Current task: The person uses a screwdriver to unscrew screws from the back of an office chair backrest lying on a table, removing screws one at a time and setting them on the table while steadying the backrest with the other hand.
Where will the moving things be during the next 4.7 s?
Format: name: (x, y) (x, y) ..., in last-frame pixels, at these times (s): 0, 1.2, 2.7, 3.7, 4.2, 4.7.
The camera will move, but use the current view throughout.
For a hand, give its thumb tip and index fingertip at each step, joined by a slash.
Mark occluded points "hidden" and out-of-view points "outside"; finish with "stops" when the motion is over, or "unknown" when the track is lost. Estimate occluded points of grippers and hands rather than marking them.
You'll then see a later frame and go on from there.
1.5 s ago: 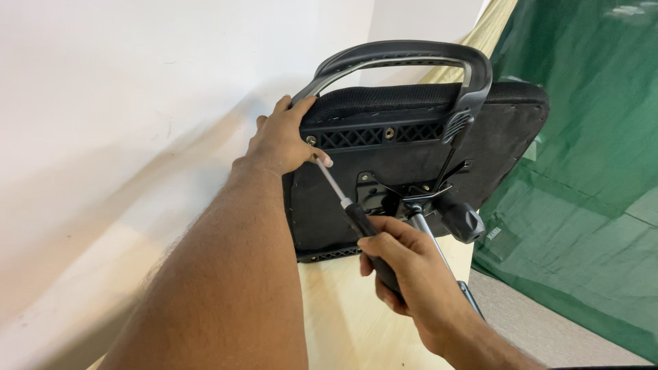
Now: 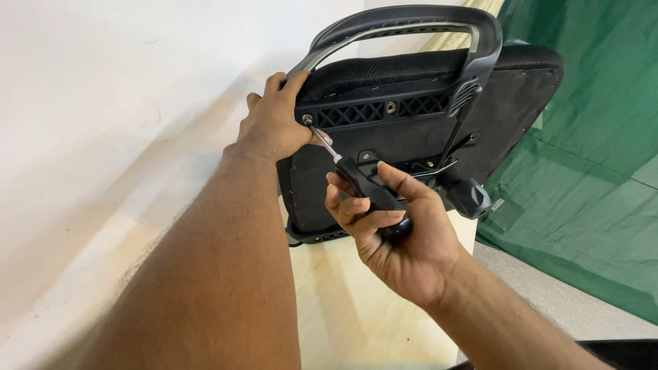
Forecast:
black-handled screwdriver: (356, 179) (355, 194) (333, 200) (354, 185) (349, 195) (347, 190)
right hand: (383, 173)/(343, 185) (375, 199)/(356, 209) (343, 182)/(325, 214) (382, 178)/(343, 183) (365, 194)/(337, 199) (359, 189)/(337, 201)

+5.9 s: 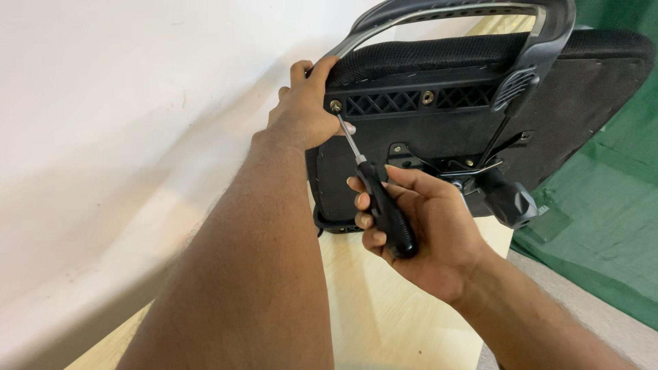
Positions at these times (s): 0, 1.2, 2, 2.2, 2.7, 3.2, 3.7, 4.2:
black-handled screwdriver: (372, 183) (378, 174) (507, 144) (609, 66) hidden hidden hidden (551, 17)
left hand: (348, 137)/(336, 59) (349, 136)/(335, 60) (350, 134)/(337, 58) (350, 134)/(333, 55) (326, 98)/(296, 73) (342, 69)/(324, 104) (334, 91)/(311, 97) (346, 97)/(278, 111)
right hand: (386, 166)/(352, 185) (405, 182)/(373, 189) (475, 148)/(485, 156) (575, 71)/(571, 73) (527, 35)/(529, 43) (523, 32)/(522, 33) (526, 38)/(529, 41) (507, 41)/(516, 54)

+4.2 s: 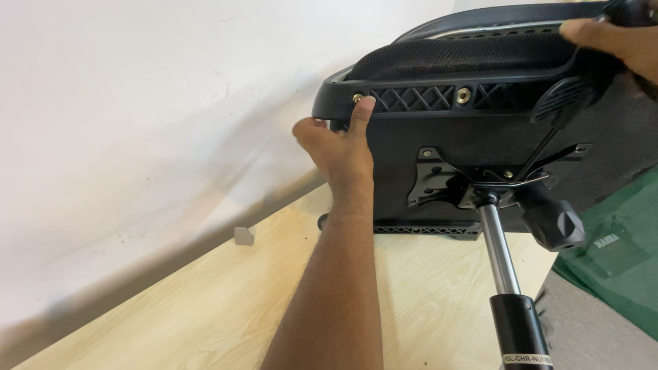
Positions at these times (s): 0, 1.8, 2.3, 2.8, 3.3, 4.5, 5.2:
black-handled screwdriver: (627, 12) hidden hidden hidden (442, 94) (387, 194) (387, 194)
black and silver chair armrest: (465, 96) (471, 94) (467, 98) (466, 99) (416, 96) (461, 103) (462, 101)
black office chair seat with gas lift: (491, 144) (485, 141) (472, 147) (474, 146) (491, 143) stops
left hand: (369, 99)/(303, 109) (382, 114)/(338, 87) (382, 116)/(355, 100) (379, 114)/(346, 94) (382, 110)/(351, 91) (382, 114)/(351, 98) (382, 114)/(350, 99)
right hand: (569, 40)/(579, 55) (607, 9)/(629, 18) unknown

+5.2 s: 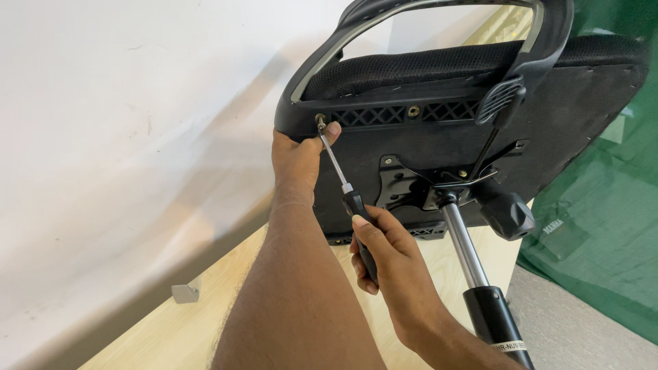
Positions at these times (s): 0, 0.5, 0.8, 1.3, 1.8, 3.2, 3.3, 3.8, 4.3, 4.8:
black-handled screwdriver: (356, 208) (357, 206) (354, 210) (361, 202) (346, 199) (402, 190) (472, 154) hidden hidden hidden
left hand: (341, 128)/(309, 116) (342, 129)/(309, 119) (341, 128)/(310, 117) (341, 129)/(312, 115) (341, 129)/(310, 115) (340, 126)/(304, 114) (340, 126)/(303, 115) (332, 123)/(300, 119) (317, 84)/(312, 109) (322, 96)/(308, 103)
right hand: (360, 221)/(346, 222) (367, 219)/(353, 229) (364, 227)/(339, 234) (364, 210)/(354, 216) (365, 214)/(336, 222) (374, 192)/(390, 204) (440, 137)/(449, 154) (510, 38)/(524, 53) (512, 36)/(522, 53) (504, 57)/(511, 69)

